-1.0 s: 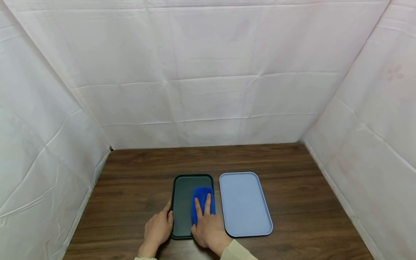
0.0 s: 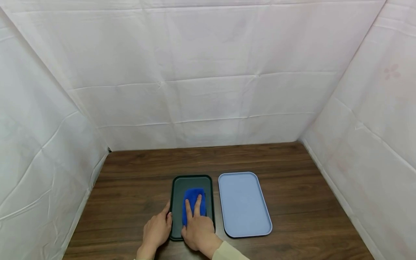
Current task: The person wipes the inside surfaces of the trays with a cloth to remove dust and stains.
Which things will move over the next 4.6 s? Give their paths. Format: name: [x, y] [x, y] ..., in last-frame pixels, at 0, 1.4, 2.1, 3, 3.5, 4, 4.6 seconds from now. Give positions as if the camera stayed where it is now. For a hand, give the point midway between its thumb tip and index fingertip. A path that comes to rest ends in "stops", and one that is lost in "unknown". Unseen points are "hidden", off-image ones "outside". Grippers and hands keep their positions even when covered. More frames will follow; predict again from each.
folded blue cloth: [194, 206] [185, 201] [190, 196] [222, 184] [238, 184] [242, 185] [239, 189]
left hand: [175, 204] [174, 205] [174, 204] [172, 203] [172, 203] [193, 198] [223, 207]
right hand: [187, 210] [181, 205] [187, 199] [218, 186] [234, 184] [238, 185] [237, 188]

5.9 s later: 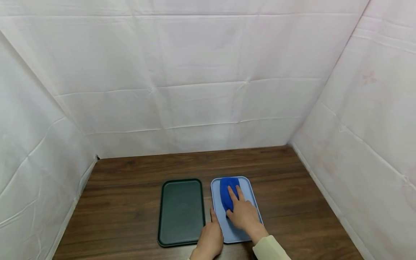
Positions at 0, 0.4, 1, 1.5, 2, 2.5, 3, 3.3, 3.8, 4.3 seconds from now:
folded blue cloth: [231, 195] [234, 194] [237, 193] [239, 191] [238, 191] [235, 191] [231, 191] [229, 191] [226, 192] [223, 192]
right hand: [229, 196] [232, 195] [236, 193] [238, 191] [235, 191] [232, 192] [228, 192] [226, 192] [222, 193] [219, 193]

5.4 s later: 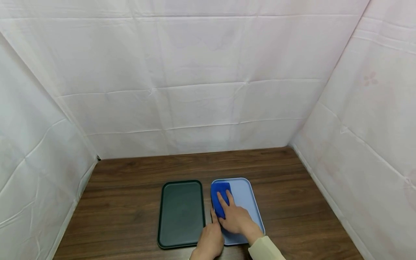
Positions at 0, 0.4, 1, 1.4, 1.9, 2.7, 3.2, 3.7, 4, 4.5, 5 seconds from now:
folded blue cloth: [222, 199] [222, 204] [222, 209] [223, 212] [225, 213] [236, 215] [244, 215] [246, 215] [246, 214] [245, 211] [244, 207]
right hand: [219, 202] [220, 207] [220, 212] [221, 216] [223, 217] [233, 217] [241, 216] [244, 216] [244, 216] [243, 212] [242, 208]

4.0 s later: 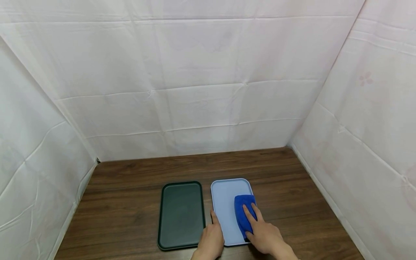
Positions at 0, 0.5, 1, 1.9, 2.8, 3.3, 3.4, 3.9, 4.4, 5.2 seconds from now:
folded blue cloth: [246, 214] [245, 212] [244, 207] [242, 199] [241, 194] [240, 194] [239, 194] [234, 194] [229, 195] [223, 195]
right hand: [244, 216] [243, 213] [242, 208] [241, 200] [240, 195] [237, 195] [237, 195] [231, 195] [226, 195] [221, 196]

